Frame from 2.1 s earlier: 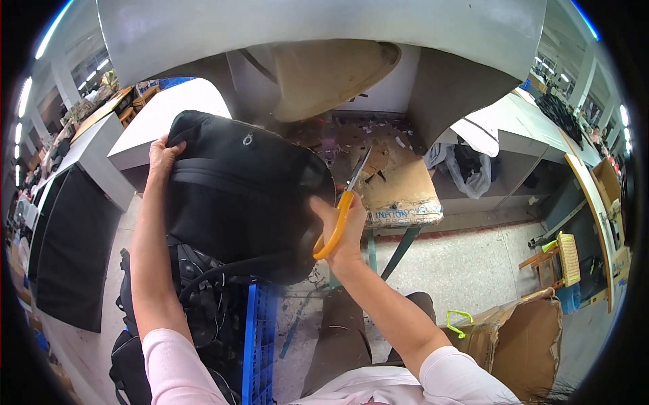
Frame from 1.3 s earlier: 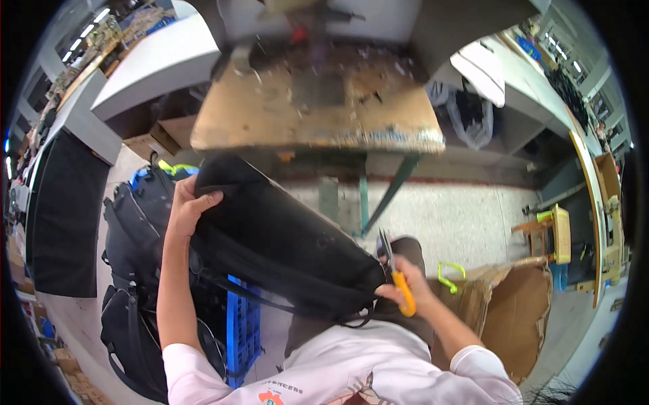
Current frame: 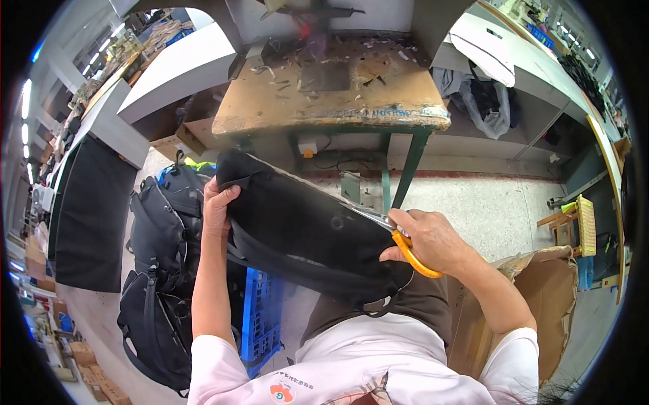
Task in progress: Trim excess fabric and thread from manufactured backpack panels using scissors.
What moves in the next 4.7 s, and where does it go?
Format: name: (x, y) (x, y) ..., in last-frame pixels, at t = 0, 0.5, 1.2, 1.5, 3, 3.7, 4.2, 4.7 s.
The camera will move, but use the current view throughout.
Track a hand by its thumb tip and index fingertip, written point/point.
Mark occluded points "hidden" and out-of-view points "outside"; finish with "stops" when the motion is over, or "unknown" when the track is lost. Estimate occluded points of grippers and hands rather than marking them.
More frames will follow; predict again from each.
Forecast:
orange-handled scissors: (396, 233) (391, 229) (379, 226) (379, 228) (350, 217) (337, 210) (380, 206) (395, 260)
beige and black backpack panel: (309, 233) (314, 234) (311, 233) (312, 231) (313, 234) (315, 236) (245, 237) (338, 269)
left hand: (240, 189)/(239, 171) (241, 190)/(241, 171) (246, 194)/(245, 174) (246, 194)/(245, 176) (251, 206)/(250, 186) (256, 212)/(259, 187) (202, 278)/(186, 260) (288, 231)/(279, 223)
right hand: (383, 256)/(398, 226) (377, 255)/(393, 224) (367, 257)/(385, 218) (367, 256)/(384, 224) (340, 245)/(355, 211) (325, 242)/(343, 198) (373, 253)/(361, 197) (382, 286)/(378, 254)

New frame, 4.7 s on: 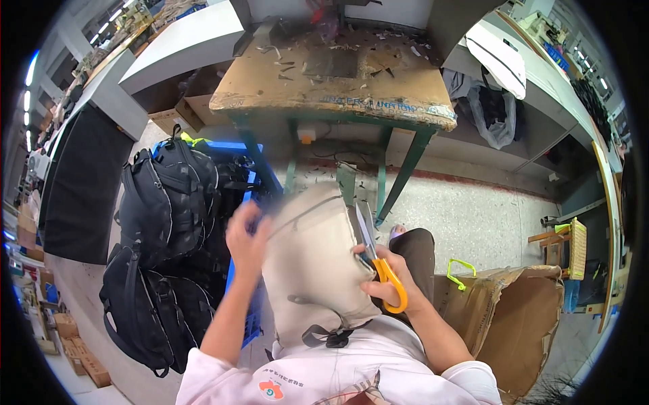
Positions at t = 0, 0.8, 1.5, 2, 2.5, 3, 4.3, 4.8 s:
orange-handled scissors: (377, 261) (392, 127) (391, 111) (402, 129) (409, 175) (366, 197) (371, 191) (396, 118)
beige and black backpack panel: (316, 265) (260, 150) (269, 127) (275, 133) (270, 166) (229, 245) (271, 254) (258, 180)
left hand: (267, 220)/(258, 210) (163, 104)/(162, 96) (181, 79)/(179, 72) (187, 85)/(186, 76) (163, 155)/(170, 139) (202, 253)/(207, 235) (188, 257)/(190, 230) (164, 171)/(168, 161)
right hand: (362, 287)/(360, 253) (377, 163)/(371, 123) (375, 141)/(370, 107) (387, 164)/(380, 127) (393, 201)/(381, 166) (341, 212)/(348, 168) (352, 223)/(346, 185) (368, 140)/(374, 111)

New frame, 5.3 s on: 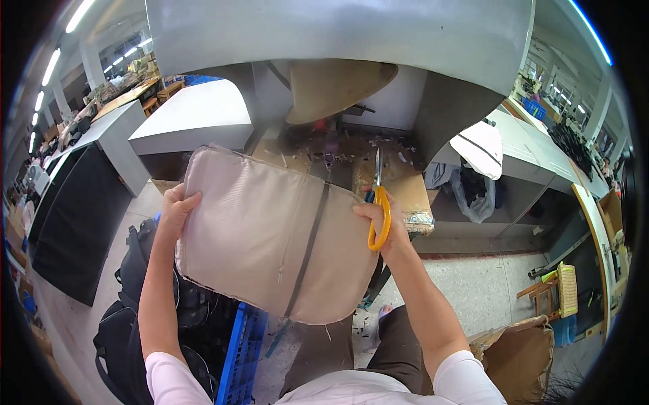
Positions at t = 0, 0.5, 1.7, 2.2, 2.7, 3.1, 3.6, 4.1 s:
orange-handled scissors: (378, 196) (377, 187) (397, 199) (412, 209) (383, 248) (359, 244) (380, 239) (373, 236)
beige and black backpack panel: (278, 235) (281, 224) (289, 229) (297, 237) (308, 282) (317, 290) (312, 279) (309, 264)
left hand: (201, 195)/(203, 185) (206, 184)/(208, 175) (222, 186)/(224, 180) (236, 190)/(238, 185) (264, 252)/(270, 244) (281, 265)/(281, 254) (268, 245)/(275, 236) (287, 197)/(291, 190)
right hand: (357, 211)/(365, 192) (356, 198)/(364, 181) (376, 213)/(383, 196) (394, 221)/(400, 204) (371, 266)/(384, 231) (345, 270)/(360, 225) (356, 262)/(370, 231) (353, 250)/(363, 243)

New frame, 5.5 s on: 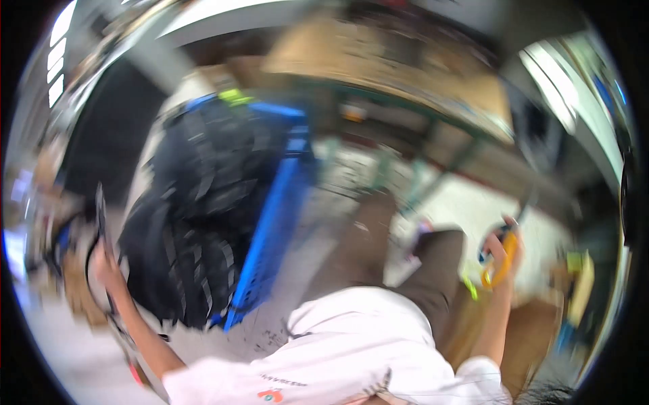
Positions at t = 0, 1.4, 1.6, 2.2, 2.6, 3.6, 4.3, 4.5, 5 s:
orange-handled scissors: (505, 243) (423, 344) (424, 334) (477, 382) outside (493, 325) (500, 287) stops
beige and black backpack panel: hidden (453, 326) (451, 322) (491, 333) (496, 349) (441, 259) (439, 245) stops
left hand: (108, 250)/(102, 240) (351, 209)/(341, 191) (355, 213)/(346, 196) (444, 253)/(455, 235) (540, 282)/(556, 261) (423, 191)/(427, 176) (414, 179)/(420, 164) (406, 179)/(412, 166) (403, 186)/(411, 173)
right hand: (492, 237)/(502, 218) (427, 336)/(426, 339) (430, 331)/(430, 334) (488, 373)/(487, 368) outside (481, 329)/(496, 313) (476, 316)/(501, 272) (471, 309)/(496, 274) (476, 300)/(499, 271)

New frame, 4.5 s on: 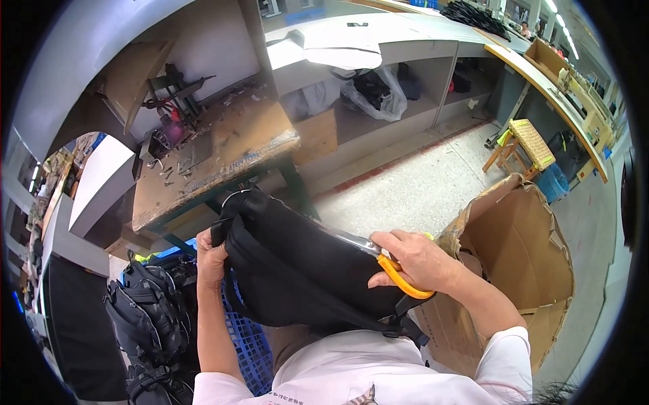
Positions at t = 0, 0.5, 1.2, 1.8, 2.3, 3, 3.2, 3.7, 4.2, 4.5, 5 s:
orange-handled scissors: (380, 255) (375, 252) (380, 249) (376, 230) (374, 233) (381, 225) (365, 220) (324, 211) (235, 190) (219, 176) (222, 179)
beige and black backpack panel: (309, 265) (310, 268) (316, 268) (331, 264) (328, 267) (333, 269) (330, 271) (293, 268) (204, 240) (194, 225) (195, 227)
left hand: (238, 242)/(237, 230) (239, 248)/(238, 235) (251, 247)/(251, 235) (263, 254)/(260, 240) (263, 256)/(262, 243) (269, 257)/(268, 239) (267, 260)/(268, 243) (226, 266)/(224, 251) (149, 203)/(151, 197) (146, 186)/(146, 177) (151, 178)/(151, 170)
right hand: (370, 292)/(375, 245) (363, 283)/(369, 242) (367, 283)/(375, 239) (363, 270)/(373, 217) (361, 261)/(371, 218) (371, 252)/(373, 212) (360, 246)/(360, 207) (321, 242)/(308, 208) (221, 215)/(224, 191) (202, 199)/(210, 177) (206, 199)/(213, 179)

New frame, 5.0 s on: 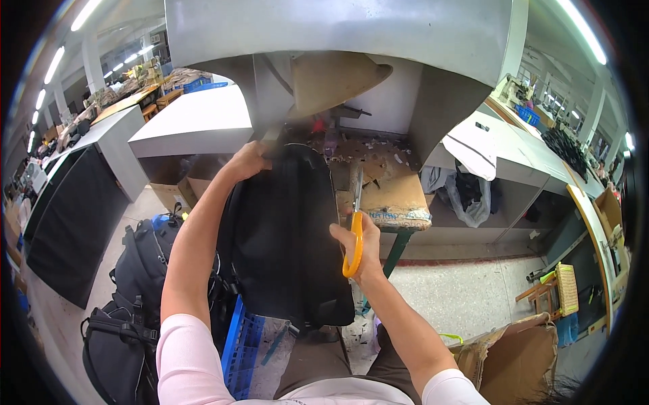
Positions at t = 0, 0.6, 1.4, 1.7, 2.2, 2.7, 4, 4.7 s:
orange-handled scissors: (356, 219) (346, 293) (357, 330) (355, 350) (451, 321) (442, 306) (441, 305) (398, 291)
beige and black backpack panel: (288, 238) (289, 294) (294, 286) (287, 298) (360, 336) (370, 341) (368, 349) (332, 334)
left hand: (268, 167)/(271, 158) (235, 250)/(238, 225) (310, 260)/(318, 231) (320, 260)/(325, 233) (324, 301)/(334, 287) (335, 317)/(347, 297) (337, 323)/(349, 306) (291, 315)/(295, 290)
right hand: (332, 228)/(345, 213) (330, 308)/(340, 275) (336, 341)/(352, 307) (339, 353)/(344, 327) (435, 343)/(447, 301) (433, 339)/(433, 293) (434, 329)/(435, 297) (376, 317)/(383, 285)

